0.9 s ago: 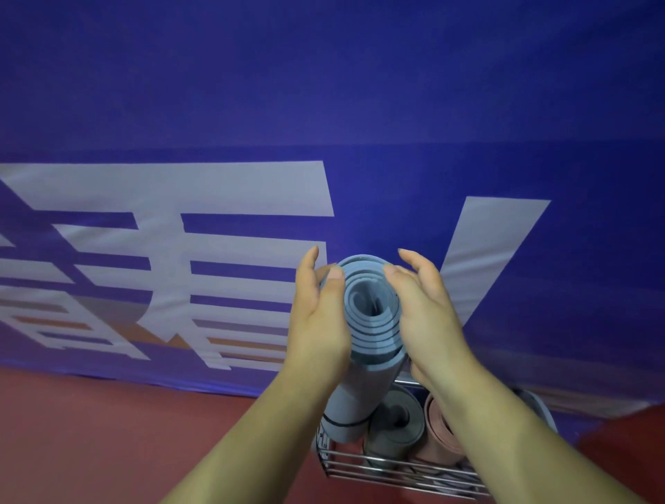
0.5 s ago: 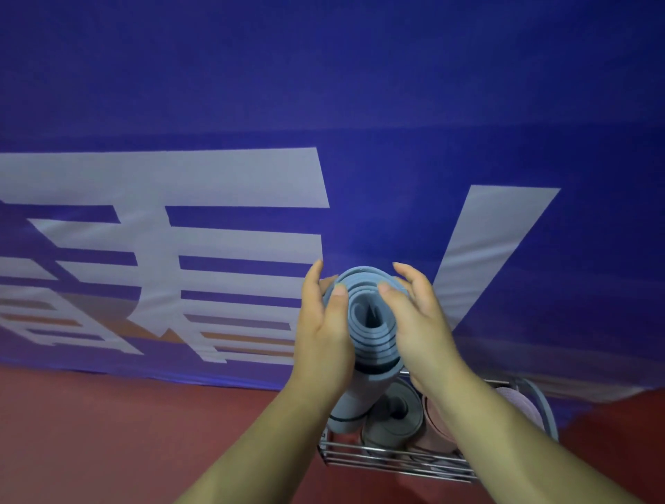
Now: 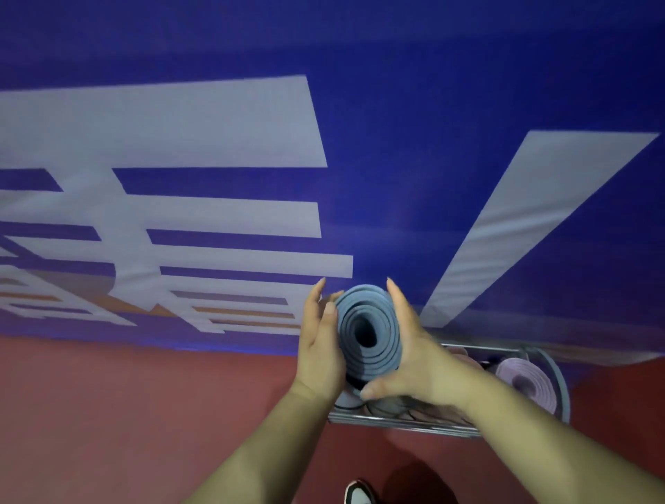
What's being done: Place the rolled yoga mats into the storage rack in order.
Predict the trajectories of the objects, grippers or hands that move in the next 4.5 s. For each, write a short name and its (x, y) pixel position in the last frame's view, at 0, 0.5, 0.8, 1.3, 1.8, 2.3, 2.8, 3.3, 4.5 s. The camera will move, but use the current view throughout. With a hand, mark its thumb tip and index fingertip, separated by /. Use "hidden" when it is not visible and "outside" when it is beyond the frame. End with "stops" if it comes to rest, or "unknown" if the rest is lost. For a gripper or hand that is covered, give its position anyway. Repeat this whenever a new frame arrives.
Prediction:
blue rolled yoga mat: (365, 341) (368, 330) (360, 324) (359, 360) (361, 355) (356, 348) (359, 377) stops
left hand: (329, 302)/(327, 282) (339, 294)/(327, 272) (323, 293)/(317, 274) (334, 335)/(331, 321) (350, 342)/(337, 322) (340, 334)/(327, 312) (347, 371)/(336, 342) (361, 378)/(353, 344) (377, 385)/(363, 354)
right hand: (359, 401)/(387, 282) (359, 370)/(381, 274) (361, 363)/(371, 272) (358, 401)/(361, 317) (362, 391)/(365, 313) (360, 378)/(361, 304) (362, 407)/(364, 342) (373, 412)/(383, 346) (400, 408)/(403, 356)

